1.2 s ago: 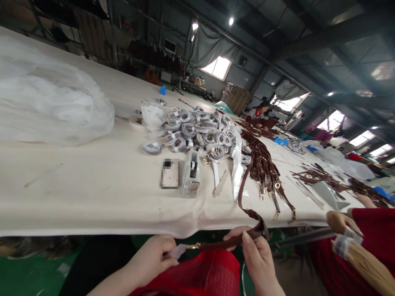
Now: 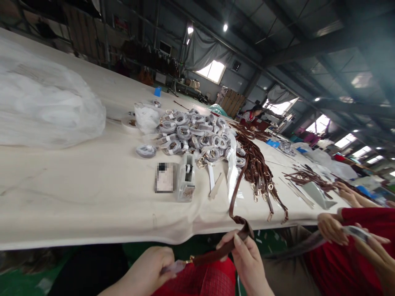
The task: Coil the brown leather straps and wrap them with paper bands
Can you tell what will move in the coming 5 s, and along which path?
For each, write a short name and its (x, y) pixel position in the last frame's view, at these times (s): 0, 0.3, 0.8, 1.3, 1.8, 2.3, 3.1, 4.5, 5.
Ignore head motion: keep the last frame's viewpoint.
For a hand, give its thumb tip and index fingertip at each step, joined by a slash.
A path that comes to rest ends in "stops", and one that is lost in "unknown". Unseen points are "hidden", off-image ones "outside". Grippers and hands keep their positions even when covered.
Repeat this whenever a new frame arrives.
brown leather strap: (243, 231) (241, 232) (234, 230) (222, 233) (222, 231) (215, 238) (217, 235) (234, 222) (227, 223)
clear plastic sleeve: (175, 268) (175, 268) (181, 277) (177, 273) (179, 266) (185, 269) (186, 265) hidden hidden
left hand: (179, 271)/(168, 280) (178, 272)/(169, 280) (189, 260)/(188, 291) (184, 258)/(169, 285) (186, 251)/(177, 285) (192, 258)/(184, 292) (192, 251)/(186, 281) unknown
right hand: (235, 236)/(225, 242) (232, 238)/(222, 244) (218, 240)/(209, 245) (228, 230)/(219, 228) (222, 233)/(218, 226) (217, 230)/(208, 236) (211, 238)/(204, 245) (227, 222)/(215, 219) (223, 222)/(213, 222)

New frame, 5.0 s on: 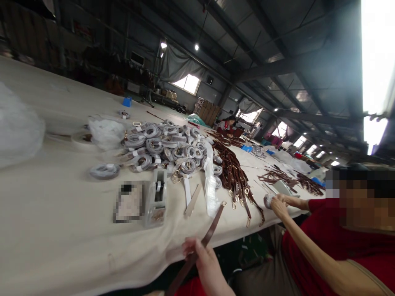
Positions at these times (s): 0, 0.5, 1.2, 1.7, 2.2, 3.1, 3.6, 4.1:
brown leather strap: (202, 245) (211, 229) (208, 243) outside outside outside outside outside
clear plastic sleeve: hidden (193, 254) (194, 272) outside outside outside outside outside
right hand: (198, 245)/(187, 247) (225, 208)/(212, 206) (216, 280)/(195, 251) unknown

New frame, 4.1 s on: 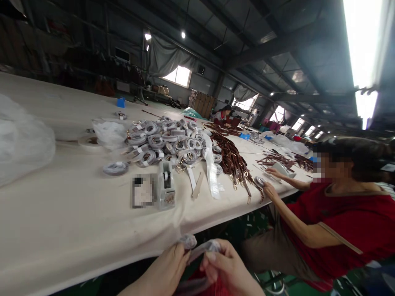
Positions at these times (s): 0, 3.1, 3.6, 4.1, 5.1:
brown leather strap: (199, 252) (170, 245) (140, 220) (164, 236) (169, 271)
clear plastic sleeve: (199, 252) (170, 245) (152, 235) (167, 241) (169, 271)
left hand: (189, 257)/(192, 259) (159, 219)/(170, 258) (122, 196)/(140, 196) (174, 254)/(169, 236) (170, 238)/(178, 264)
right hand: (207, 258)/(202, 273) (183, 258)/(179, 251) unknown

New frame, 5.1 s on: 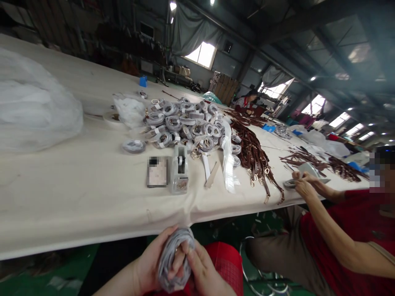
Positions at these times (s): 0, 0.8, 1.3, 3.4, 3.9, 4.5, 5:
brown leather strap: (176, 259) (191, 258) (188, 267) hidden hidden (185, 271) (179, 291)
clear plastic sleeve: (176, 259) (191, 258) (188, 267) hidden hidden (190, 267) (181, 288)
paper band: (212, 175) (212, 175) (212, 175) (209, 173) (209, 170) (217, 209) (203, 267)
left hand: (179, 226)/(185, 254) (192, 262)/(198, 242) (197, 244)/(196, 238) unknown
right hand: (188, 258)/(176, 253) (198, 253)/(197, 256) (190, 279)/(195, 267) (210, 190)/(207, 182) (215, 189)/(207, 185) (251, 203)/(247, 204) (242, 270)/(232, 261)

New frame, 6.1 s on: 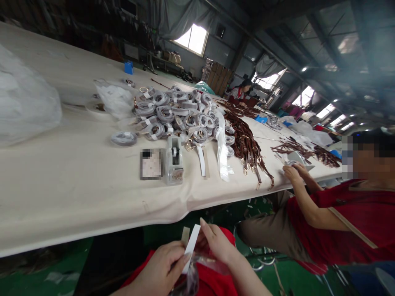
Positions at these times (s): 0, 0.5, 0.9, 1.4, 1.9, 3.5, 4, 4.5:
brown leather strap: (188, 278) (183, 279) (180, 279) (184, 277) (186, 278) hidden hidden (169, 241)
clear plastic sleeve: (191, 275) (185, 279) (183, 279) (187, 278) (188, 278) hidden hidden (172, 239)
paper band: (192, 243) (190, 239) (187, 240) (191, 241) (189, 249) hidden hidden (167, 238)
left hand: (193, 251)/(187, 274) (189, 246)/(186, 266) (188, 248)/(183, 254) (185, 256)/(182, 250) (183, 263)/(187, 252) unknown
right hand: (195, 224)/(192, 242) (191, 235)/(192, 250) (191, 246)/(183, 249) (186, 251)/(184, 256) (189, 255)/(192, 255) (201, 200)/(195, 196) (176, 167)/(179, 171) (178, 192)/(184, 198)

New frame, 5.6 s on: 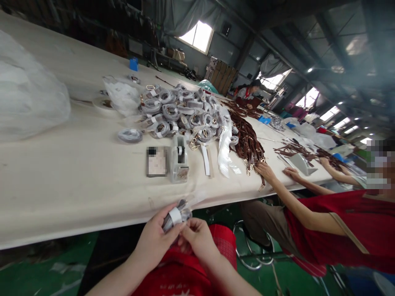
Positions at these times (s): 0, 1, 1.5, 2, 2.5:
brown leather strap: (177, 217) (180, 237) (187, 230) (192, 243) (197, 259)
clear plastic sleeve: (180, 215) (182, 237) (198, 223) (199, 240) (200, 261)
paper band: (175, 216) (179, 218) (181, 222) (185, 239) (190, 261)
left hand: (179, 219)/(178, 205) (186, 222)/(187, 209) (171, 224)/(186, 210) unknown
right hand: (179, 223)/(182, 236) (189, 227)/(184, 218) (187, 239)/(188, 221) (221, 213)/(213, 213) (188, 233)/(189, 244)

